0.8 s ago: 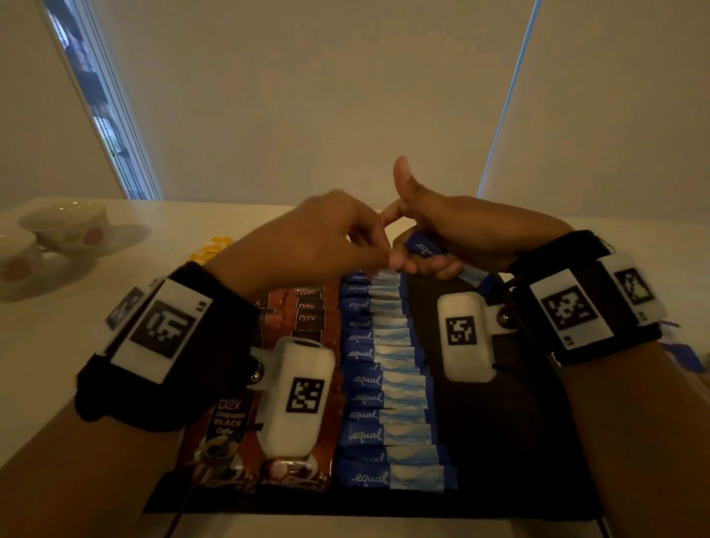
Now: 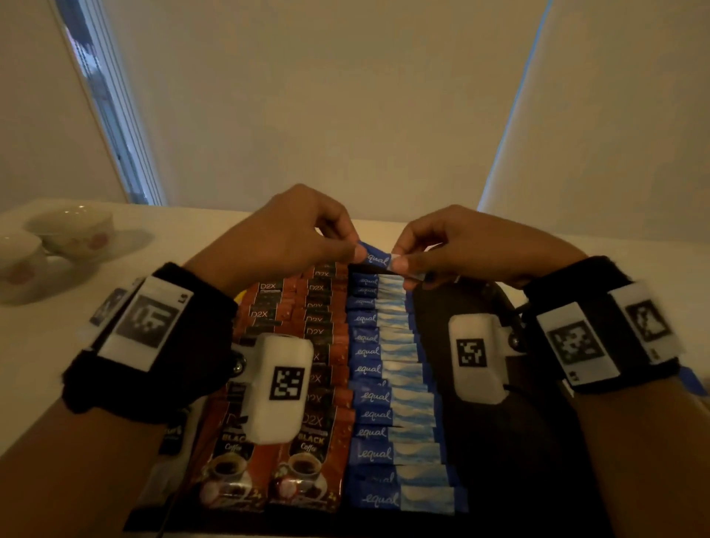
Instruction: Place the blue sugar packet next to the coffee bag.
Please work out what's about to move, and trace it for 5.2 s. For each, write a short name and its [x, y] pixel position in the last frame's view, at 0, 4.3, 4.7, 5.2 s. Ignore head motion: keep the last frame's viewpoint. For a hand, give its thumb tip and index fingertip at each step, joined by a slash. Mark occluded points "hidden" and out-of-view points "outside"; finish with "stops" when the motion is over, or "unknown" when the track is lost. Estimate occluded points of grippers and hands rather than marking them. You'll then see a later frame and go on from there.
bunch of blue sugar packets: hidden [571, 291] [410, 258] [386, 260]
left hand: [369, 248]/[361, 249] [266, 220]/[275, 211] [391, 229]/[398, 199] [365, 227]/[367, 210]
right hand: [391, 262]/[391, 266] [547, 295]/[575, 312] [393, 251]/[396, 268] [369, 244]/[379, 279]

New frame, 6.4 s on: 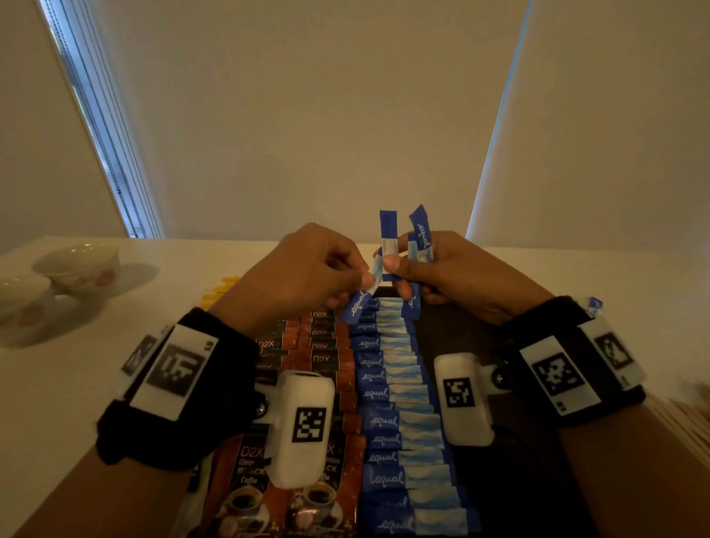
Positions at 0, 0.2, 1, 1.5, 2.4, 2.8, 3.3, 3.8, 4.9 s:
bunch of blue sugar packets: [408, 255] [417, 254] [452, 253] [450, 273] [460, 270] [459, 264] [466, 261] [457, 269] [456, 261]
blue sugar packet: [366, 289] [365, 290] [403, 362] [399, 391] hidden hidden hidden hidden hidden
blue sugar packet: hidden hidden hidden hidden [406, 277] [393, 289] [396, 332] [384, 342] hidden
left hand: [373, 274]/[372, 280] [375, 277]/[373, 283] [415, 352]/[407, 346] [408, 322]/[400, 320] [391, 265]/[402, 261] [404, 273]/[405, 274] [409, 323]/[405, 324] [404, 327]/[397, 323] [399, 274]/[391, 262]
right hand: [382, 254]/[377, 269] [388, 255]/[393, 274] [423, 252]/[420, 270] [424, 281]/[429, 303] [420, 274]/[424, 296] [416, 278]/[431, 287] [434, 266]/[440, 276] [434, 277]/[427, 285] [417, 293]/[420, 302]

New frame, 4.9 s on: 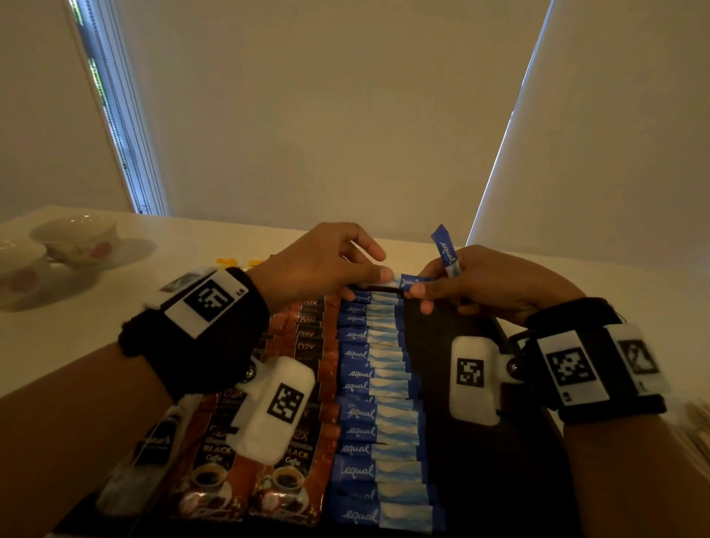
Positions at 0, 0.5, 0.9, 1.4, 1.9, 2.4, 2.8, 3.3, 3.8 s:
bunch of blue sugar packets: [450, 260] [450, 251] [446, 262] [445, 281] [445, 268] [430, 285] [419, 279] [395, 277] [372, 286]
blue sugar packet: [399, 282] [406, 298] [391, 267] [392, 329] [389, 425] hidden hidden hidden hidden
left hand: [390, 268]/[384, 255] [408, 295]/[399, 292] [392, 262]/[392, 255] [397, 318]/[395, 317] [403, 431]/[399, 425] [411, 286]/[401, 274] [409, 258]/[411, 260] [287, 191]/[296, 187] [209, 156]/[239, 166]
right hand: [407, 289]/[411, 299] [403, 276]/[424, 293] [401, 294]/[414, 304] [409, 324]/[414, 329] [424, 277]/[436, 272] [437, 296]/[428, 292] [434, 285]/[428, 281] [413, 273]/[412, 270] [383, 283]/[383, 275]

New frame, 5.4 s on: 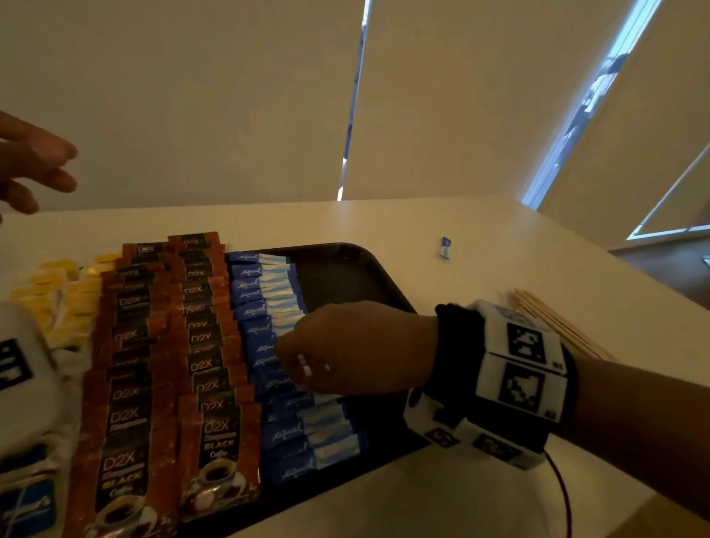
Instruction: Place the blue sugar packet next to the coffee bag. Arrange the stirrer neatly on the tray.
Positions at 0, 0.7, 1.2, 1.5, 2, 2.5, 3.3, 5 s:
blue sugar packet: [445, 247] [410, 242] [378, 236] [285, 251] [267, 253] [281, 319] hidden hidden

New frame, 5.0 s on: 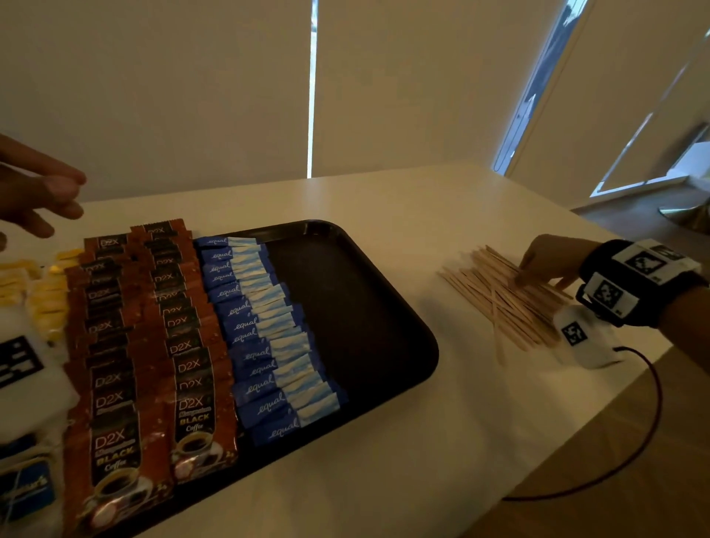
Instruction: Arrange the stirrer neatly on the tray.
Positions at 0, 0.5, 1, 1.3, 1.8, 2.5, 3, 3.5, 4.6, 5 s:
bundle of wooden stirrers: [519, 282] [495, 246] [467, 206] [258, 182] [84, 169] [154, 193] [159, 179] [123, 184] [236, 226] [349, 273]

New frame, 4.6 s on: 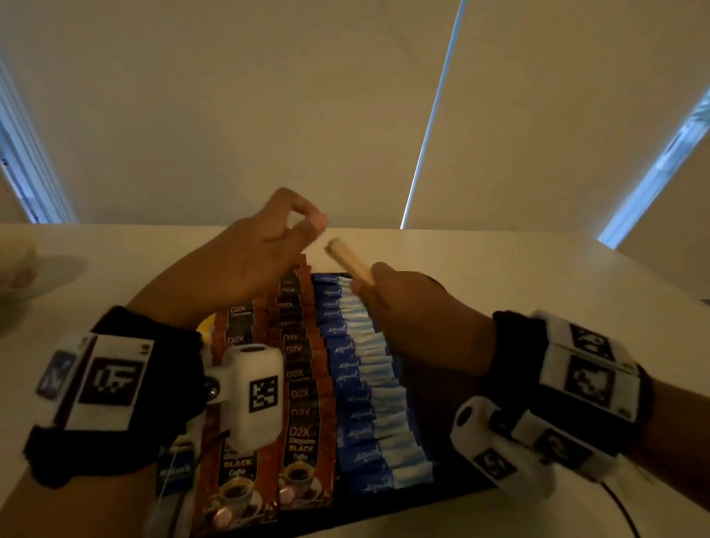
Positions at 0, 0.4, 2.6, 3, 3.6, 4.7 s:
bundle of wooden stirrers: [365, 277] [447, 334] [444, 348] [444, 348] [444, 348] hidden
left hand: [326, 213]/[328, 221] [252, 147]/[252, 141] unknown
right hand: [350, 285]/[358, 303] [438, 337]/[440, 344] unknown

